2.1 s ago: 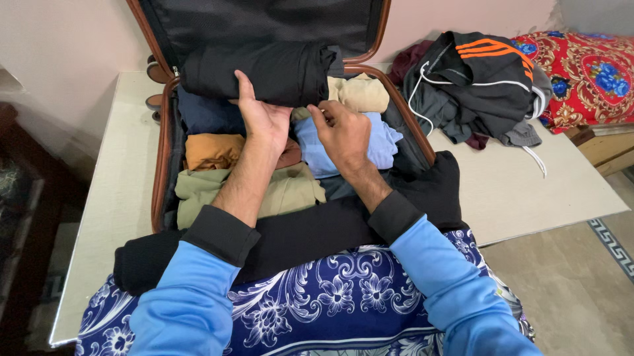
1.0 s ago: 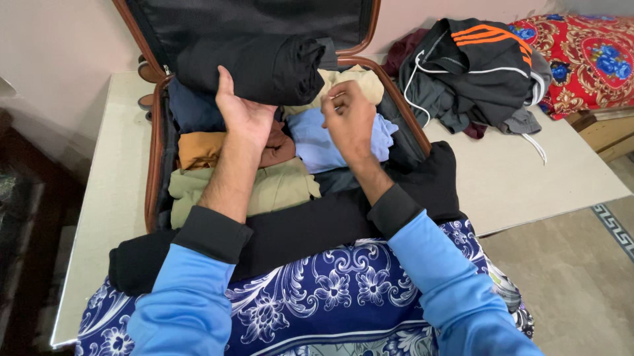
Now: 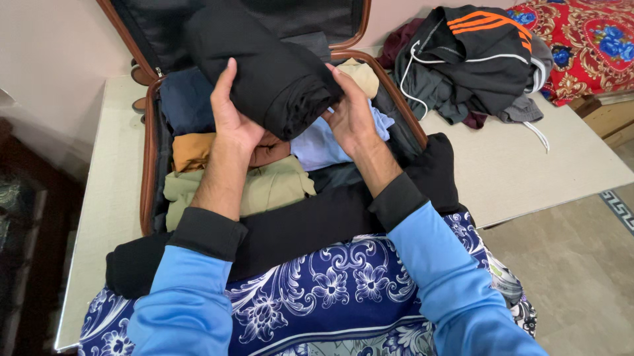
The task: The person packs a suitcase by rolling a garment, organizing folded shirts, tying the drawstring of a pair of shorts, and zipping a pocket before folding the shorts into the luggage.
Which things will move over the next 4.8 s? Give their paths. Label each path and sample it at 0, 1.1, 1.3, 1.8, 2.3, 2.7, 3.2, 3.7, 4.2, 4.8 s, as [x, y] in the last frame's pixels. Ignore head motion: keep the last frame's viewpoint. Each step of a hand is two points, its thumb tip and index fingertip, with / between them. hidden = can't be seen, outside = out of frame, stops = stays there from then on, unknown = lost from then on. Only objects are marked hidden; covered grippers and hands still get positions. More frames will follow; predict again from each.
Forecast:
rolled black garment: [263, 71] [249, 78] [248, 79] [248, 80] [248, 80] [246, 78] [249, 81] stops
left hand: [231, 63]/[256, 55] [223, 64]/[257, 64] [218, 67]/[254, 66] [218, 66]/[253, 64] [218, 68]/[251, 67] [206, 67]/[241, 61] [214, 68]/[247, 64] [217, 67]/[249, 66] [225, 66]/[258, 66] [220, 65]/[254, 65]
right hand: [338, 73]/[324, 65] [309, 100]/[309, 88] [310, 100]/[309, 90] [316, 96]/[314, 86] [319, 99]/[321, 95] [319, 94]/[321, 87] [314, 102]/[315, 97] [315, 99]/[315, 89] [320, 101]/[322, 95] [317, 104]/[313, 84]

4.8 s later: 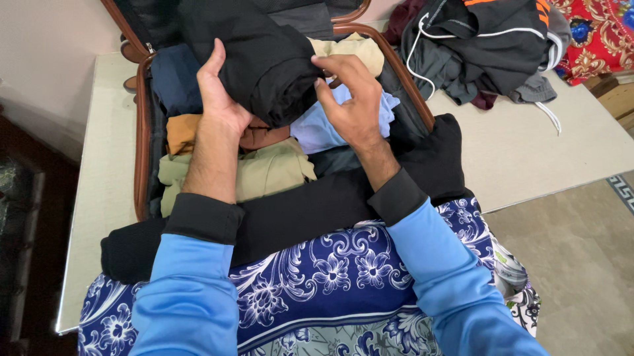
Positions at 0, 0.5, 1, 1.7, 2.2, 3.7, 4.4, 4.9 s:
rolled black garment: [253, 55] [256, 57] [259, 55] [321, 38] [303, 79] [299, 87] [365, 133] [355, 140]
left hand: [217, 38]/[254, 39] [225, 38]/[261, 39] [241, 41]/[264, 40] [295, 85]/[297, 19] [298, 132]/[334, 84] [269, 74]/[233, 63] [328, 140]/[309, 132] [326, 159]/[296, 146]
right hand: [322, 82]/[317, 60] [323, 84]/[320, 71] [332, 94]/[323, 82] [370, 49]/[355, 43] [363, 73]/[367, 65] [337, 103]/[362, 87] [419, 153]/[414, 103] [406, 156]/[396, 119]

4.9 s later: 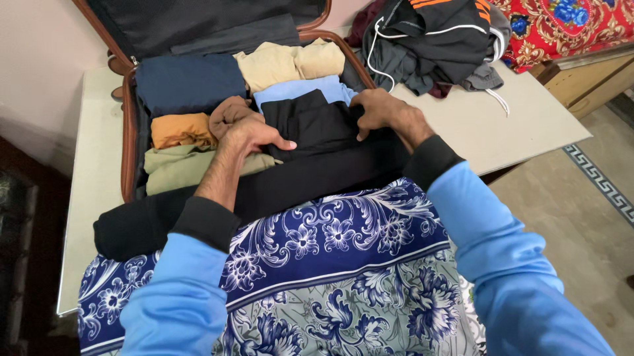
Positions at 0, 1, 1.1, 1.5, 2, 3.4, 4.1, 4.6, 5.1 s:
rolled black garment: [315, 125] [324, 136] [323, 138] [316, 142] [314, 142] [333, 127] stops
rolled brown garment: [229, 115] [229, 115] [229, 115] [229, 115] [229, 115] [229, 115] [222, 119] [229, 103] [237, 66]
rolled orange garment: [181, 132] [181, 132] [181, 132] [181, 132] [181, 132] [190, 132] [188, 131] [179, 123] [227, 124]
left hand: [291, 144]/[264, 136] [301, 118]/[296, 120] [301, 122]/[294, 125] [295, 124]/[291, 130] [298, 126]/[290, 126] [199, 134]/[186, 119] [195, 114]/[158, 109] [173, 104]/[157, 107] [228, 112]/[211, 105]
right hand: [363, 138]/[353, 106] [324, 113]/[318, 110] [319, 116]/[318, 117] [311, 118]/[314, 119] [317, 129]/[316, 126] [240, 124]/[232, 89] [227, 132]/[217, 108] [231, 91]/[231, 82] [255, 57]/[261, 43]

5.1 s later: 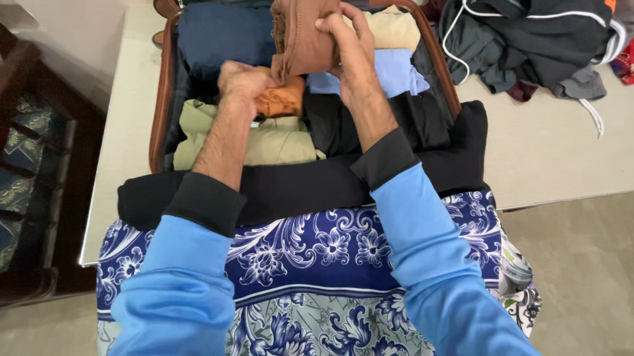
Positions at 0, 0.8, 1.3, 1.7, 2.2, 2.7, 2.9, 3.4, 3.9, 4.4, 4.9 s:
rolled brown garment: [303, 36] [303, 35] [204, 64] [211, 82] [205, 95] [212, 98] [215, 96] [228, 94] [236, 94] [220, 93] [220, 93]
rolled orange garment: [275, 97] [282, 99] [286, 80] [286, 80] [286, 80] [286, 80] [286, 80] [276, 89] [283, 93] [289, 95] [280, 88]
left hand: [279, 84]/[261, 72] [280, 82]/[248, 70] [233, 126]/[225, 129] [204, 116]/[201, 113] [207, 53]/[219, 73] [225, 55]/[232, 61] [215, 55]/[218, 55] [232, 154]/[238, 90] [255, 134]/[245, 87] [284, 121]/[281, 97] [302, 118]/[311, 93]
right hand: [326, 26]/[335, 7] [318, 27]/[330, 3] [202, 95]/[201, 45] [207, 116]/[204, 75] [206, 124]/[190, 88] [215, 111]/[221, 89] [219, 109]/[217, 83] [262, 129]/[266, 101] [272, 127]/[289, 97] [290, 127]/[294, 113] [306, 126]/[320, 103]

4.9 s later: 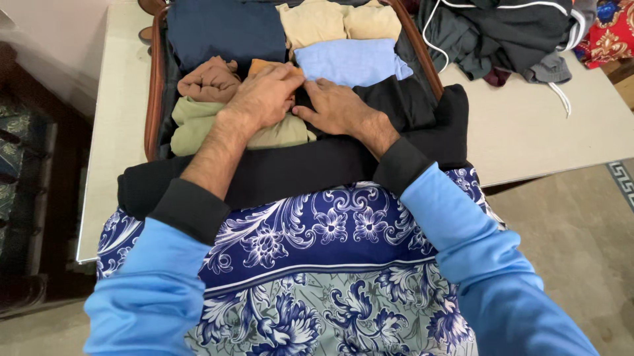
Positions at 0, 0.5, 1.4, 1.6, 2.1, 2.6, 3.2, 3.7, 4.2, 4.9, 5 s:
black orange-striped track pants: [510, 22] [510, 22] [510, 22] [510, 22] [510, 22] [510, 22] outside outside outside outside outside
left hand: [292, 102]/[299, 78] [285, 105]/[289, 85] [291, 87]/[287, 68] [293, 84]/[284, 61] [312, 91]/[311, 74] [391, 82]/[379, 76] [468, 1]/outside outside unknown
right hand: [296, 110]/[308, 88] [297, 115]/[299, 89] [321, 86]/[324, 77] [321, 84]/[324, 73] [336, 83]/[341, 66] [402, 79]/[410, 50] [525, 46]/[555, 17] outside outside outside [505, 4]/outside

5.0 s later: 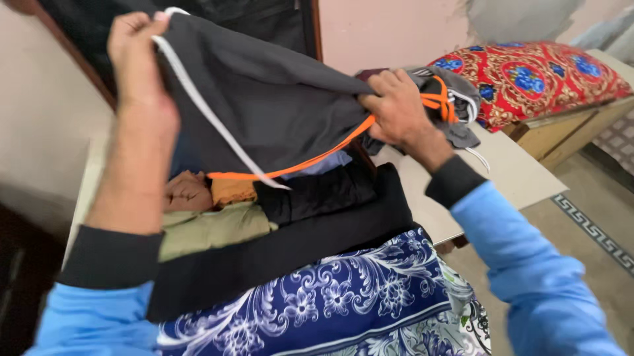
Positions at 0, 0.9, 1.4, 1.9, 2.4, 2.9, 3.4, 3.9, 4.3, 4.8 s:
black orange-striped track pants: [277, 104] [257, 213] [279, 186] [276, 183] [276, 177] [284, 172] [284, 168] [289, 168] stops
left hand: [161, 15]/[153, 16] [120, 163]/[110, 142] [148, 165]/[146, 152] [145, 181]/[135, 156] [147, 183]/[142, 163] [143, 180]/[151, 172] [157, 163]/[156, 157] [174, 127]/[167, 126] [188, 152]/[187, 140] [179, 145]/[174, 137]
right hand: [371, 117]/[362, 100] [239, 193]/[231, 174] [270, 178]/[266, 160] [196, 164]/[179, 151] [183, 174]/[181, 170] [204, 163]/[189, 157] [185, 155]/[188, 152] [198, 136]/[193, 136] [202, 145]/[198, 134] [201, 149]/[201, 146]

